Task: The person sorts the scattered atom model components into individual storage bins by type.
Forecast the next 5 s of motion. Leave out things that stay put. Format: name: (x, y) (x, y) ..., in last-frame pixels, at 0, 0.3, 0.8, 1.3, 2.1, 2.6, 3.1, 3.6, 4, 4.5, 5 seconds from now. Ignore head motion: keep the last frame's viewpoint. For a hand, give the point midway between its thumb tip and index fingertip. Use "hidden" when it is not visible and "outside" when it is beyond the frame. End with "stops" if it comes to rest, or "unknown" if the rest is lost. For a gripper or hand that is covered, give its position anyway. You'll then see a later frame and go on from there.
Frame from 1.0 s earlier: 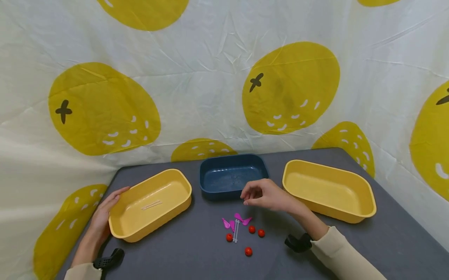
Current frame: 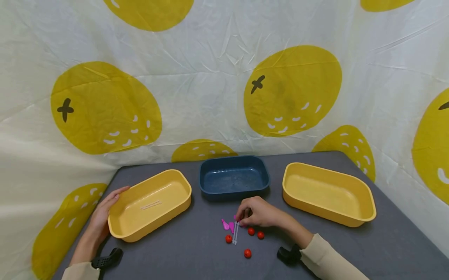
thin white bond stick: (236, 233) (239, 235) (240, 235) (239, 236) (237, 232) (237, 230) (237, 228) (237, 227) (236, 225) (236, 225) (235, 222)

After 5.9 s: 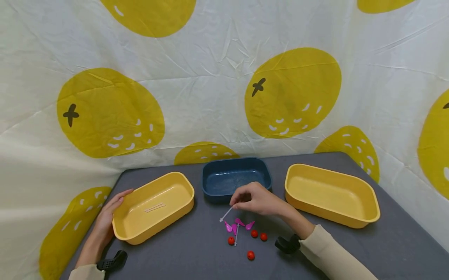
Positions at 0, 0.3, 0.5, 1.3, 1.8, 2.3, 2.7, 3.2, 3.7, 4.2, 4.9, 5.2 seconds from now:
thin white bond stick: (227, 214) (222, 210) (218, 207) (200, 197) (190, 192) (178, 192) (167, 192) (157, 195) (153, 198) stops
right hand: (237, 208) (231, 205) (228, 202) (210, 192) (200, 188) (188, 187) (178, 186) (167, 191) (164, 194) (164, 195) (164, 197) (166, 199)

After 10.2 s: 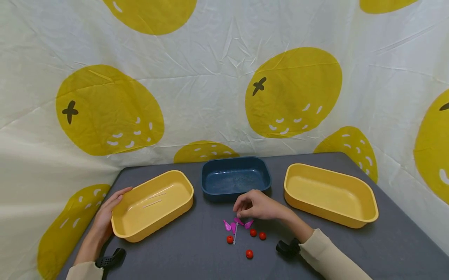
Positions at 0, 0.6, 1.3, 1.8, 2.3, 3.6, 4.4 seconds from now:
right hand: (241, 216) (242, 221) (242, 224) (242, 227) (242, 227) (243, 226) (244, 222)

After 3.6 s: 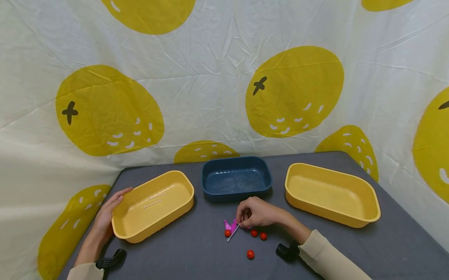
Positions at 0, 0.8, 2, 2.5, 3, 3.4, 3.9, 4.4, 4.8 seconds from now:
thin white bond stick: (233, 233) (235, 229) (235, 223) (235, 219) (233, 217) (232, 212) (231, 211) (227, 209) (221, 202)
right hand: (244, 226) (245, 222) (245, 218) (244, 215) (243, 212) (243, 209) (242, 206) (239, 205) (233, 199)

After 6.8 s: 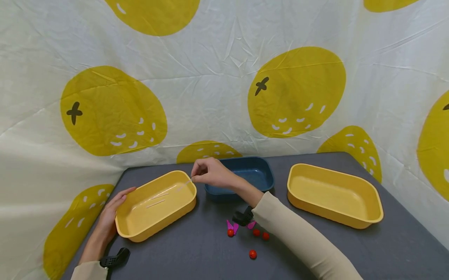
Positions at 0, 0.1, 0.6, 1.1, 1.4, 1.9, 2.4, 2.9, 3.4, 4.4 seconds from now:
thin white bond stick: (184, 184) (182, 185) (171, 188) (161, 190) (158, 193) (155, 196) (153, 199) (152, 200) (151, 202) (154, 202)
right hand: (195, 179) (192, 180) (182, 182) (172, 184) (168, 187) (165, 191) (164, 195) (162, 196) (161, 197) (166, 201)

